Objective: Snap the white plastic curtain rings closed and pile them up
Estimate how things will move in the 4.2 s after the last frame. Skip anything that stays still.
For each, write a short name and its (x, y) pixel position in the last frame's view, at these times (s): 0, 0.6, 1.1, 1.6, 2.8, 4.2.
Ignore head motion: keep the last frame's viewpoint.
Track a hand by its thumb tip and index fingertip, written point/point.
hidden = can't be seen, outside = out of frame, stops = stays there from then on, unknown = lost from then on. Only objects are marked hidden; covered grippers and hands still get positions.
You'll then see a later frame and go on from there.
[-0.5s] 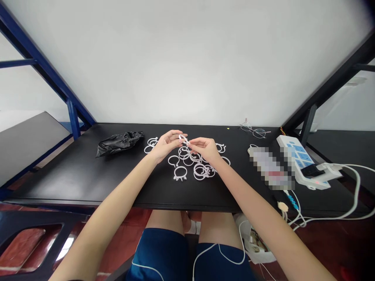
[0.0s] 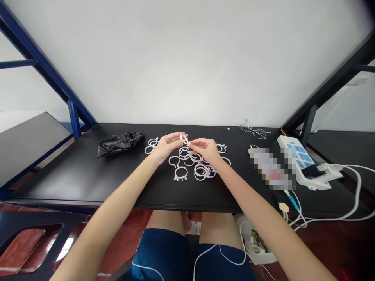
white plastic curtain ring: (185, 140) (184, 140) (184, 140) (184, 139) (179, 136) (171, 146)
left hand: (184, 141)/(185, 134) (184, 142)/(186, 135) (184, 142)/(185, 135) (183, 140)/(185, 135) (178, 135)/(180, 131) (173, 151)/(180, 148)
right hand: (189, 146)/(189, 144) (188, 147)/(189, 146) (188, 148)/(189, 146) (189, 147)/(189, 146) (190, 143)/(191, 143) (192, 139)/(192, 143)

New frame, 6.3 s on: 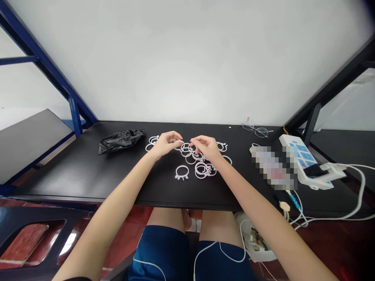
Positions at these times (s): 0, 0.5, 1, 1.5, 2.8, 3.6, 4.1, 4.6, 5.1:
white plastic curtain ring: (179, 145) (184, 142) (184, 142) (183, 139) (183, 139) (162, 128) (158, 136) (160, 138) hidden
left hand: (184, 143)/(182, 140) (183, 138)/(181, 137) (183, 136)/(181, 137) (188, 142)/(189, 136) (188, 142)/(188, 140) (170, 131)/(164, 125) (162, 136)/(162, 135) (165, 137)/(165, 137) (178, 144)/(179, 144)
right hand: (191, 139)/(191, 142) (187, 150)/(190, 144) (186, 148)/(189, 148) (187, 146)/(189, 147) (188, 148)/(188, 145) (191, 142)/(192, 140) (193, 140)/(194, 140) (195, 138)/(196, 139) (196, 136)/(197, 138)

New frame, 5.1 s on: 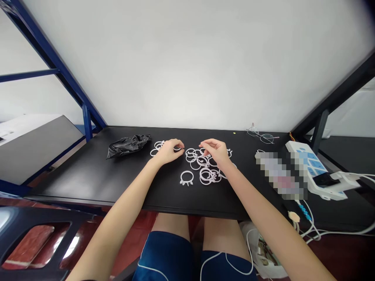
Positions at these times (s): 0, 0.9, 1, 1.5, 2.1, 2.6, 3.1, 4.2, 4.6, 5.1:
white plastic curtain ring: (187, 176) (188, 163) (189, 157) (191, 150) (190, 147) stops
left hand: (183, 150)/(184, 149) (192, 161)/(189, 161) (191, 156)/(187, 157) (192, 152)/(187, 154) (190, 145)/(185, 152) (190, 144)/(186, 151) (191, 145)/(190, 149) (193, 150)/(194, 148) stops
right hand: (201, 142)/(202, 144) (201, 143)/(202, 145) (200, 144)/(201, 146) (198, 145)/(198, 148) (198, 153)/(196, 149) (195, 152)/(196, 151) (196, 149)/(197, 148) stops

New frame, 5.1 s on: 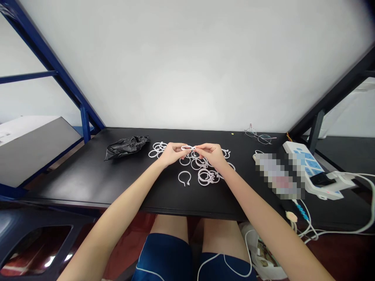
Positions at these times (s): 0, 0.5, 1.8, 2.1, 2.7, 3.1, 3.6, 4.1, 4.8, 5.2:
white plastic curtain ring: (188, 148) (187, 148) (187, 146) (185, 145) (166, 145) (166, 147) (167, 147) hidden hidden hidden
white plastic curtain ring: (185, 177) (185, 177) (185, 177) (185, 177) (185, 177) (185, 177) (185, 176) (194, 165) (207, 145) (212, 142)
left hand: (191, 151)/(191, 149) (192, 153)/(192, 150) (192, 152)/(192, 147) (190, 150)/(188, 145) (167, 147)/(168, 144) (168, 149)/(170, 145) (171, 148)/(170, 144) (175, 143)/(174, 143) (184, 158)/(186, 158) (187, 155)/(189, 157)
right hand: (194, 150)/(195, 149) (194, 150)/(196, 150) (192, 153)/(193, 153) (192, 152)/(194, 151) (193, 151)/(195, 152) (187, 162)/(188, 161) (184, 170)/(184, 169) (195, 160)/(192, 163) (209, 141)/(210, 142) (214, 133)/(215, 142)

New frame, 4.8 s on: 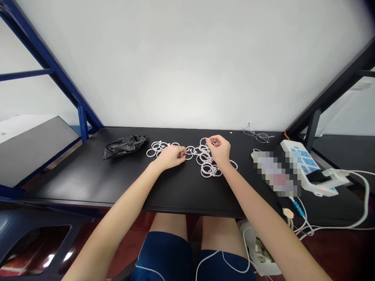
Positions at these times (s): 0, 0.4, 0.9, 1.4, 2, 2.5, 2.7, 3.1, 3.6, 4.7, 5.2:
white plastic curtain ring: (206, 144) (210, 141) (203, 148) (198, 150) (198, 152) (197, 145) (197, 146) (196, 150) (195, 147) (191, 150) (192, 150)
left hand: (183, 156)/(185, 157) (186, 154)/(187, 155) (193, 155)/(195, 145) (197, 156)/(197, 150) (199, 158)/(199, 156) (192, 147)/(191, 150) (190, 145)/(190, 149) (193, 149)/(191, 150) (196, 151)/(192, 142) (197, 152)/(197, 149) (197, 152)/(197, 149)
right hand: (207, 139)/(209, 141) (212, 132)/(213, 141) (202, 144)/(212, 151) (199, 147)/(208, 153) (193, 146)/(203, 151) (193, 148)/(192, 143) (194, 147)/(191, 145) (191, 158)/(190, 149) (192, 153)/(193, 145) (192, 148)/(188, 148) (193, 148)/(189, 148)

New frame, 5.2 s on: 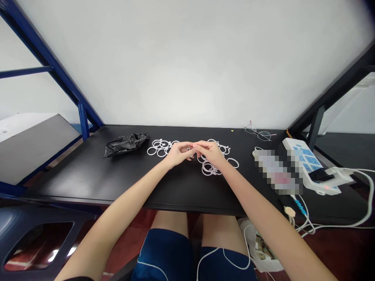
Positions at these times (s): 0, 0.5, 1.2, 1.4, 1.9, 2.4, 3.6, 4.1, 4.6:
white plastic curtain ring: (193, 148) (193, 148) (192, 147) (190, 148) (187, 146) (165, 140) (165, 142) hidden hidden
left hand: (198, 150)/(198, 148) (197, 150)/(198, 147) (198, 151)/(196, 146) (197, 151)/(196, 145) (195, 149)/(192, 144) (169, 138)/(169, 137) (170, 140)/(169, 142) (186, 153)/(186, 153) (188, 155)/(187, 155)
right hand: (194, 146)/(190, 146) (193, 146)/(190, 146) (199, 139)/(198, 143) (195, 146)/(196, 144) stops

